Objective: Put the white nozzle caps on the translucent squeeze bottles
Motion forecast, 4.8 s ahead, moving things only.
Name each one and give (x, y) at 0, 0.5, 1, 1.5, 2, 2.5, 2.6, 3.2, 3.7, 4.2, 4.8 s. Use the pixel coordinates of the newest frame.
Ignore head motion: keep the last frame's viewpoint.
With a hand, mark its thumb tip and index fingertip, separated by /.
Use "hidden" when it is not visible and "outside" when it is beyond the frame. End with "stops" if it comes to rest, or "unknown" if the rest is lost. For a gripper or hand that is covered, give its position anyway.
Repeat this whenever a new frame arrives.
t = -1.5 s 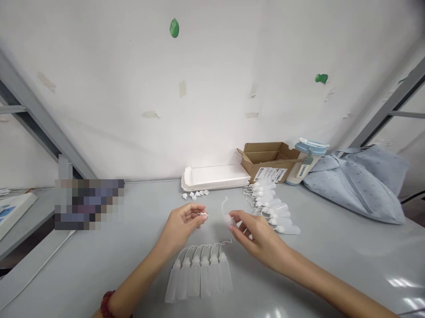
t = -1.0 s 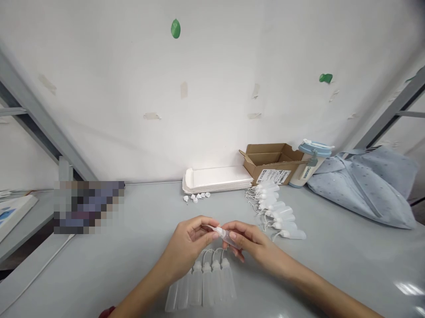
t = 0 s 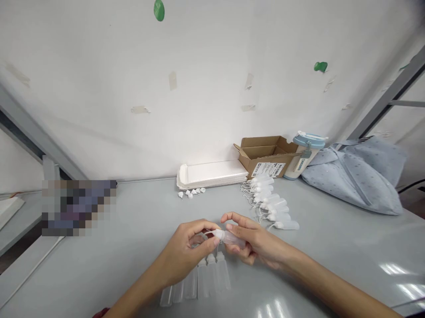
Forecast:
translucent squeeze bottle: (232, 238) (227, 229) (224, 232) (227, 229) (226, 228) (272, 191) (270, 192) hidden hidden hidden hidden
translucent squeeze bottle: (223, 272) (223, 272) (223, 272) (223, 272) (223, 272) (223, 272) (223, 272) (223, 272) (229, 271) (225, 240) (228, 240)
white nozzle cap: (218, 233) (213, 229) (214, 233) (216, 231) (217, 232) (264, 194) (262, 195) hidden hidden hidden hidden
white nozzle cap: (181, 194) (181, 194) (181, 194) (181, 194) (181, 194) (181, 194) (181, 194) (181, 196) (176, 204) (213, 220) (221, 235)
left hand: (219, 236)/(225, 235) (216, 229)/(219, 240) (219, 231)/(218, 252) (219, 236)/(222, 243) (218, 238)/(222, 239) (189, 208)/(189, 201) (183, 204)/(184, 202) (177, 203)/(186, 198) (176, 206)/(181, 201) (213, 216)/(216, 218) (222, 234)/(223, 240)
right hand: (226, 222)/(226, 226) (223, 231)/(222, 230) (227, 224)/(226, 236) (230, 222)/(226, 235) (231, 220)/(228, 232) (276, 194)/(272, 192) (278, 193)/(272, 191) (233, 269)/(222, 269) (229, 277)/(228, 286) (230, 253)/(221, 251) (238, 238)/(237, 253)

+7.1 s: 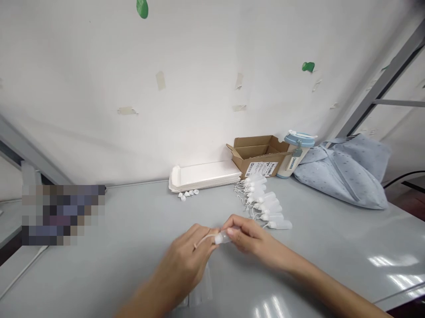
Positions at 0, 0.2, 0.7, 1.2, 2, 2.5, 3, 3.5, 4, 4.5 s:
translucent squeeze bottle: (226, 236) (262, 191) (262, 184) (262, 182) hidden hidden hidden hidden hidden hidden
translucent squeeze bottle: (206, 285) (206, 285) (206, 285) (206, 285) (210, 279) (216, 246) (217, 251) (230, 240) (230, 242) (226, 237)
white nozzle cap: (218, 238) (254, 189) hidden hidden hidden hidden hidden hidden hidden hidden
white nozzle cap: (183, 199) (183, 199) (183, 199) (184, 199) (185, 217) (196, 223) (207, 238) (217, 238) (217, 240) (213, 238)
left hand: (212, 245)/(221, 240) (190, 222)/(194, 209) (174, 208)/(176, 203) (184, 199)/(187, 196) (185, 217)/(185, 220) (198, 221)/(198, 226) (209, 237)/(209, 243) (215, 237)/(217, 248) (217, 240)/(217, 257) (212, 233)/(206, 263)
right hand: (226, 226)/(229, 239) (261, 189)/(256, 187) (269, 190)/(263, 189) (272, 186)/(266, 185) (211, 294)/(210, 292) (219, 262)/(213, 261) (227, 262)/(223, 269) (226, 227)/(230, 235) (226, 225)/(227, 236) (223, 238)/(223, 234)

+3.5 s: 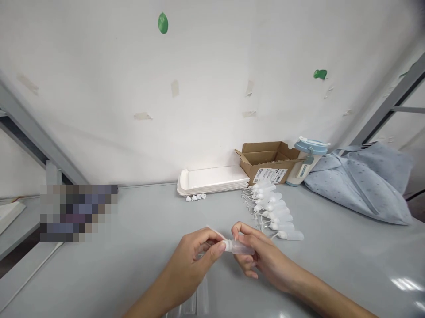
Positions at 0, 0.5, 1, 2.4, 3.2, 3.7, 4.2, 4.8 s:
translucent squeeze bottle: (240, 248) (240, 250) (236, 244) (234, 248) (276, 189) (276, 189) (273, 192) (275, 193)
white nozzle cap: (189, 199) (189, 199) (189, 199) (189, 199) (191, 198) (184, 203) (176, 219) (175, 217)
left hand: (224, 244)/(226, 256) (226, 247)/(226, 265) (221, 240)/(214, 271) (226, 245)/(216, 274) (190, 204)/(194, 202) (186, 203)/(184, 207) (181, 221)/(176, 223) (179, 217)/(174, 219)
right hand: (236, 235)/(239, 243) (236, 232)/(236, 244) (233, 246)/(232, 242) (234, 244)/(228, 254) (281, 189)/(273, 186) (281, 190)/(272, 187) (281, 187)/(277, 191) (284, 185)/(280, 196)

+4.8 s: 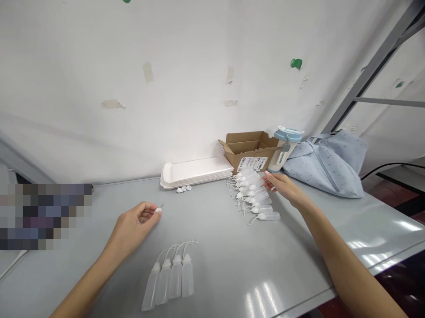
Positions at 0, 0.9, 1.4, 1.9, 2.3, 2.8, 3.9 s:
translucent squeeze bottle: (187, 276) (187, 276) (195, 265) (199, 248) (200, 250) (202, 246) (202, 242)
white nozzle cap: (158, 210) (171, 217) (173, 224) (188, 230) stops
left hand: (162, 210)/(158, 212) (173, 216)/(174, 210) (180, 222)/(183, 223) (193, 226)/(193, 225) (193, 231)/(195, 230) (191, 230)/(194, 232) (194, 233)/(193, 232)
right hand: (264, 171)/(261, 182) (207, 268)/(203, 262) (193, 289)/(192, 280) (204, 274)/(197, 275) (206, 262)/(206, 271) (209, 246)/(211, 248) (208, 243)/(212, 243)

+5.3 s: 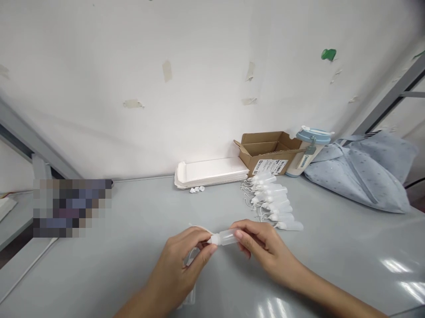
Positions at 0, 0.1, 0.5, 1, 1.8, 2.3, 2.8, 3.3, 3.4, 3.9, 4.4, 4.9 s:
translucent squeeze bottle: (226, 238) (227, 237) (226, 241) (227, 244) (282, 206) (287, 212) stops
translucent squeeze bottle: (190, 296) (190, 296) (190, 296) (190, 296) (190, 296) (190, 296) (190, 296) (190, 296) (190, 296) (190, 296) (212, 245) (207, 257)
white nozzle cap: (214, 239) (215, 238) (213, 241) (215, 245) (271, 208) (278, 213) (275, 211) hidden hidden hidden hidden hidden
white nozzle cap: (193, 190) (193, 190) (193, 190) (193, 190) (193, 190) (192, 193) (182, 221) (183, 218) (187, 222) (189, 223) (191, 227) (195, 236)
left hand: (214, 244)/(217, 249) (216, 242)/(218, 253) (211, 249)/(219, 249) (217, 240)/(212, 270) (187, 198)/(190, 194) (190, 195)/(193, 195) (182, 220)/(182, 221) (183, 223)/(182, 220) (187, 226)/(185, 223) (192, 226)/(193, 220) (193, 228)/(193, 226) (197, 237)/(202, 234)
right hand: (234, 230)/(232, 245) (235, 232)/(231, 244) (232, 234)/(228, 246) (236, 251)/(223, 240) (290, 204)/(288, 207) (291, 205)/(296, 209) (285, 205)/(294, 206) (288, 195)/(308, 203) (286, 189)/(308, 202) (203, 311)/(188, 293) (210, 263)/(209, 259) (220, 274)/(209, 277)

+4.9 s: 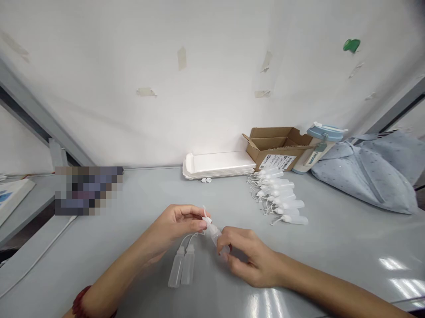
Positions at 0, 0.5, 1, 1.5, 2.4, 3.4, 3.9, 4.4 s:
translucent squeeze bottle: (218, 240) (223, 236) (226, 238) (230, 232) (229, 228) (227, 231) (230, 230) (278, 174)
white nozzle cap: (207, 222) (211, 226) (214, 233) (217, 228) (216, 227) (218, 232) (222, 233) hidden
left hand: (209, 222)/(212, 220) (212, 228)/(212, 227) (217, 228)/(213, 243) (216, 222)/(215, 245) (219, 228)/(218, 243) (217, 228)/(210, 252) (225, 234)/(213, 257) (205, 181)/(212, 183)
right hand: (229, 256)/(220, 258) (232, 250)/(228, 248) (233, 252)/(232, 250) (234, 230)/(237, 232) (233, 227)/(223, 230) (235, 236)/(222, 229) (236, 225)/(227, 234) (282, 167)/(272, 167)

